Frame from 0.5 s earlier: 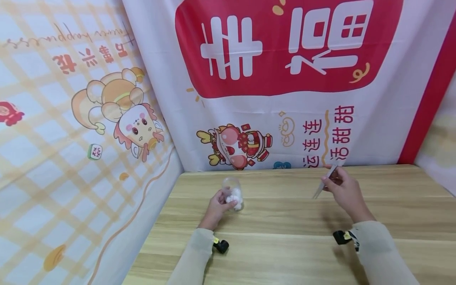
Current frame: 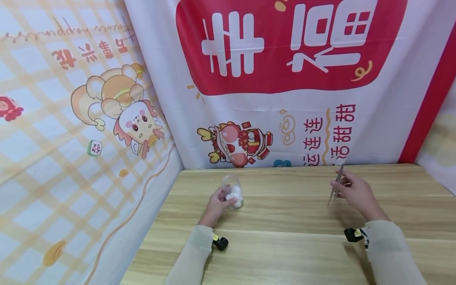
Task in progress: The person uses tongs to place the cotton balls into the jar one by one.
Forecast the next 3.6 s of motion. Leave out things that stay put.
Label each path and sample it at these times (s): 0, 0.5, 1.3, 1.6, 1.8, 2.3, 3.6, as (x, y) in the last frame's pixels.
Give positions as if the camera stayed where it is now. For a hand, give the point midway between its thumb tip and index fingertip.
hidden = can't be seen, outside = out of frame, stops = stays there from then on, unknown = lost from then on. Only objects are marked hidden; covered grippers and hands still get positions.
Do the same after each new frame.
metal tweezer-style tongs: (336, 184) (340, 187) (343, 198) (344, 201) (344, 203) (346, 208) (348, 210)
right hand: (329, 174) (331, 179) (336, 188) (336, 192) (337, 194) (340, 200) (342, 202)

